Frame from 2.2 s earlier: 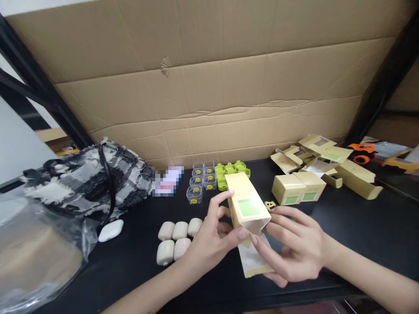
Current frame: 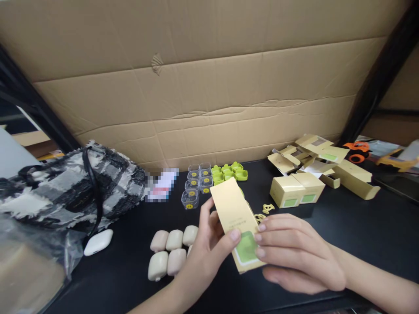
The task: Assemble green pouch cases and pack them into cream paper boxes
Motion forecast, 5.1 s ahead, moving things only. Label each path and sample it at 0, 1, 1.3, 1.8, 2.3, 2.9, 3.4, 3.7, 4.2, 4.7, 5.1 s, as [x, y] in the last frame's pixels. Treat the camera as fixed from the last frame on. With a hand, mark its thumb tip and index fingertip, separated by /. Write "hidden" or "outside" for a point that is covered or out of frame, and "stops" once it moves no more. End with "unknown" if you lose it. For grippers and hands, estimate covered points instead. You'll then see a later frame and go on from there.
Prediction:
cream paper box: [240, 234] [268, 256] [263, 248] [261, 248] [254, 237] [250, 239] [251, 240] [251, 240] [254, 245] [255, 154] [250, 161]
assembled green pouch case: hidden [238, 187] [249, 224] [253, 241] hidden hidden hidden hidden hidden hidden hidden
left hand: [238, 226]/[222, 198] [254, 277]/[242, 252] [251, 266]/[238, 240] [251, 266]/[240, 238] [250, 274]/[252, 233] [252, 272]/[237, 227] [249, 271]/[240, 230] [247, 270]/[241, 228] [241, 264]/[249, 241] [232, 255]/[244, 248] [230, 245]/[241, 245]
right hand: [277, 278]/[261, 261] [242, 179]/[241, 181] [257, 204]/[253, 208] [254, 239]/[259, 246] [272, 250]/[246, 218] [246, 223]/[242, 230] [245, 225]/[244, 230] [245, 224]/[245, 232] [258, 275]/[251, 242] [252, 156]/[248, 147] [256, 171]/[253, 168]

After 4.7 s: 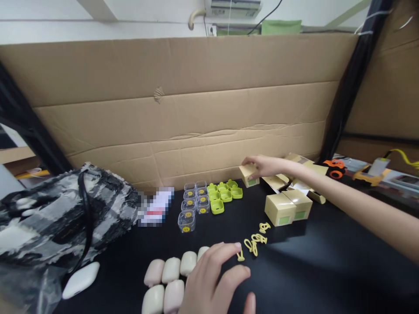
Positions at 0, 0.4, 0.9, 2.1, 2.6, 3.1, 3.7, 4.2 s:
green case lid: [217, 207] [217, 207] [219, 206] [229, 245] [238, 252] [241, 249] [243, 249] [244, 251]
yellow rubber loop: hidden hidden [265, 227] [249, 236] [249, 236] [245, 245] hidden hidden
left hand: [235, 283]/[246, 273] [232, 272]/[243, 270] [211, 227]/[223, 220] [235, 259]/[224, 232] [246, 274]/[233, 237] [250, 268]/[237, 231] [253, 266]/[244, 240] [256, 270]/[246, 243]
right hand: [247, 176]/[243, 167] [252, 190]/[249, 187] [271, 223]/[271, 229] [249, 240]/[247, 240] [252, 237]/[252, 235] [250, 245]/[248, 246] [249, 248]/[249, 255] [251, 252]/[250, 264]

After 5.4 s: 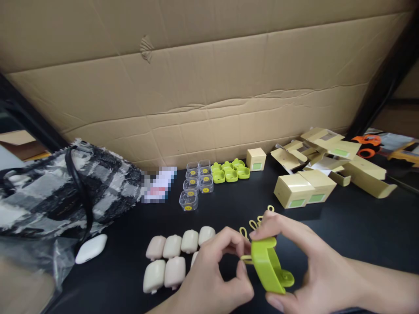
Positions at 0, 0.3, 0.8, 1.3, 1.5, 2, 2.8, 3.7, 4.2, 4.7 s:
green case lid: [269, 265] [274, 273] [260, 255] [257, 283] [260, 281] [251, 255] [236, 260] [239, 263] [249, 264] [264, 219]
yellow rubber loop: [247, 259] [249, 260] [256, 255] [253, 255] [252, 255] [249, 255] hidden hidden hidden hidden
off-white rounded pouch: [207, 235] [207, 235] [207, 235] [207, 235] [207, 235] [239, 209] [246, 258] [254, 269] [249, 262] [270, 210]
left hand: [239, 267]/[241, 262] [235, 264]/[242, 261] [264, 277]/[248, 231] [263, 266]/[262, 265] [267, 275]/[262, 267] [241, 248]/[251, 240] [232, 241]/[255, 249] [245, 266]/[244, 261] [252, 264]/[261, 244] [233, 235]/[236, 222]
right hand: [269, 284]/[260, 245] [272, 290]/[264, 252] [277, 269]/[249, 237] [229, 233]/[211, 233] [218, 250]/[206, 237] [241, 228]/[231, 201] [247, 267]/[228, 246] [252, 278]/[241, 272] outside/[233, 250] [260, 232]/[257, 199]

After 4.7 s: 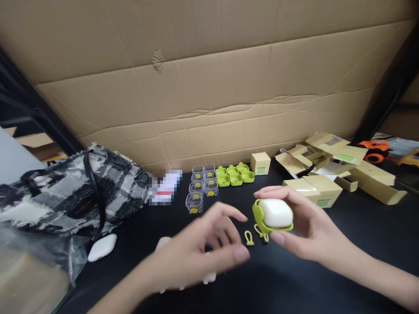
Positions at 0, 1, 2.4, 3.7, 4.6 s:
green case lid: [270, 222] [271, 235] [255, 259] [222, 207] [218, 205]
yellow rubber loop: hidden [278, 219] [258, 255] hidden [221, 203]
off-white rounded pouch: [276, 213] [263, 250] hidden hidden hidden
clear plastic case base with yellow sticker: [194, 203] [261, 267] [248, 268] [223, 215] [221, 215]
cream paper box: [327, 142] [327, 142] [327, 142] [326, 138] [250, 199]
left hand: [241, 236]/[242, 224] [259, 288]/[254, 264] [256, 282]/[249, 247] [219, 217]/[223, 207] [244, 267]/[242, 220]
right hand: [267, 234]/[263, 202] [272, 256]/[260, 215] [267, 285]/[244, 254] [318, 138]/[325, 138] [271, 255]/[258, 253]

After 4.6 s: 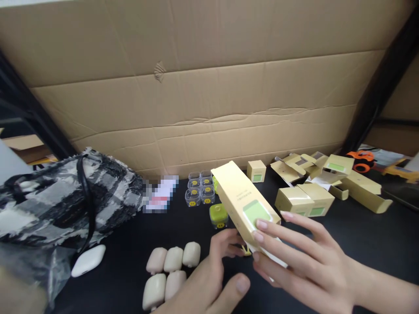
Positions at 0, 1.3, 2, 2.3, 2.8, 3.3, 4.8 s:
green case lid: [219, 214] [219, 214] [219, 214] [219, 214] [219, 214] [219, 214] [246, 253]
yellow rubber loop: [219, 211] [219, 211] [219, 211] [219, 211] [219, 211] [219, 211] [245, 246]
clear plastic case base with yellow sticker: [219, 223] [219, 223] [219, 223] [219, 223] [219, 223] [219, 223] [248, 268]
cream paper box: [247, 208] [236, 231] [238, 228] [241, 230] [249, 244] [255, 272] [252, 272]
left hand: [243, 280]/[239, 230] [243, 266]/[223, 204] [243, 267]/[224, 208] [256, 293]/[229, 215] outside/[208, 208] [253, 302]/[244, 272] [231, 277]/[228, 255]
right hand: [269, 266]/[256, 265] [268, 281]/[247, 282] [269, 260]/[264, 272] [272, 258]/[261, 265] [274, 272]/[264, 279] [238, 205]/[233, 199] [253, 272]/[239, 253]

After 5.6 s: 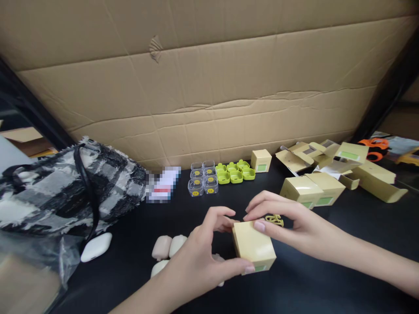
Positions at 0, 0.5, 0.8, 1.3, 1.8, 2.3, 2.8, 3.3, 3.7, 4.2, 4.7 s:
cream paper box: [254, 246] [252, 247] [253, 247] [262, 196] [269, 170] stops
green case lid: [249, 174] [249, 174] [249, 174] [249, 174] [249, 174] [247, 177] [236, 202] [224, 221] [225, 221] [221, 212] [229, 220]
left hand: [251, 267]/[236, 214] [248, 268]/[247, 231] [249, 269]/[246, 230] [228, 230]/[226, 203] [227, 224]/[226, 210] [229, 234]/[231, 231] [230, 228]/[230, 216] [229, 229]/[225, 203] [229, 230]/[229, 202] [224, 210]/[216, 197] [229, 214]/[229, 201]
right hand: [255, 227]/[246, 227] [248, 225]/[241, 221] [248, 227]/[248, 230] [265, 200]/[258, 174] [275, 172]/[266, 160] [243, 175]/[240, 167] [244, 201]/[245, 203] [250, 223]/[245, 215] [244, 243]/[242, 239] [250, 234]/[247, 228] [251, 225]/[251, 231]

